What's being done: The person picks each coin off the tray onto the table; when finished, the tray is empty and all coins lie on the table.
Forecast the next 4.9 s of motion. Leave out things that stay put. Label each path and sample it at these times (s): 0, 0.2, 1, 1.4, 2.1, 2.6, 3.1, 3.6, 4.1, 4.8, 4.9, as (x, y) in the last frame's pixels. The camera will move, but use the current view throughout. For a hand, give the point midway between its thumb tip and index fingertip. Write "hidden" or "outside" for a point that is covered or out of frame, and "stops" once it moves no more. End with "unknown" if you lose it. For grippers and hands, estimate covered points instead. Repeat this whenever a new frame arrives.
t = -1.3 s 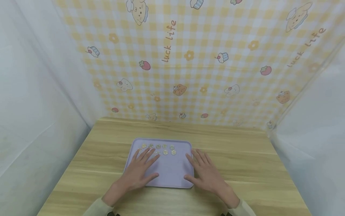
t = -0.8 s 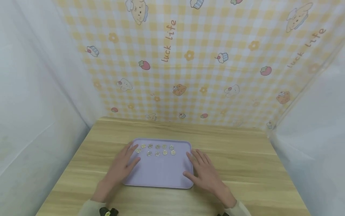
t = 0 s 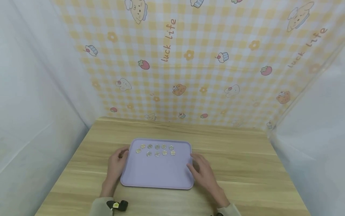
right hand: (187, 161) (186, 160) (174, 155) (171, 152) (170, 154) stops

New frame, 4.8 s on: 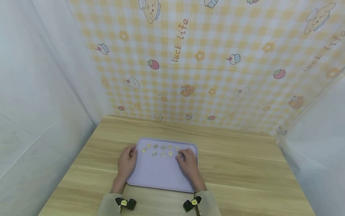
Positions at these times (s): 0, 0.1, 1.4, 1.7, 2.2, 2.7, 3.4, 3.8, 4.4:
right hand: (176, 156) (176, 156) (177, 153) (180, 151) (192, 148) (201, 148) (203, 150) stops

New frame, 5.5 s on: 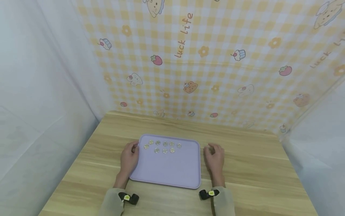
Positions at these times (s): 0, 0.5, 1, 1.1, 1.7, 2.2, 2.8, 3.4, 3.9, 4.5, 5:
right hand: (206, 147) (203, 146) (200, 145) (200, 145) (190, 145) (181, 148) (171, 151) stops

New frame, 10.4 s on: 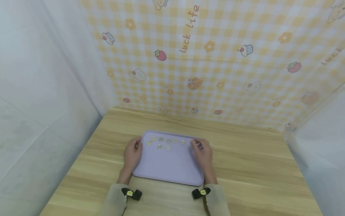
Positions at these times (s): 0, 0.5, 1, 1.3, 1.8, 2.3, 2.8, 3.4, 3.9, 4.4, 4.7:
right hand: (191, 142) (197, 141) (204, 141) (206, 141) (210, 141) (216, 142) (218, 144) (216, 145) (216, 145) (218, 145) (219, 144)

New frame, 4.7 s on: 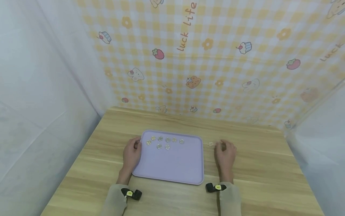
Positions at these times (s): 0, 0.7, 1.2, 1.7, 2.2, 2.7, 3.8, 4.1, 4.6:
right hand: (219, 143) (212, 142) (208, 141) (200, 140) (192, 140) (185, 141) (179, 141) stops

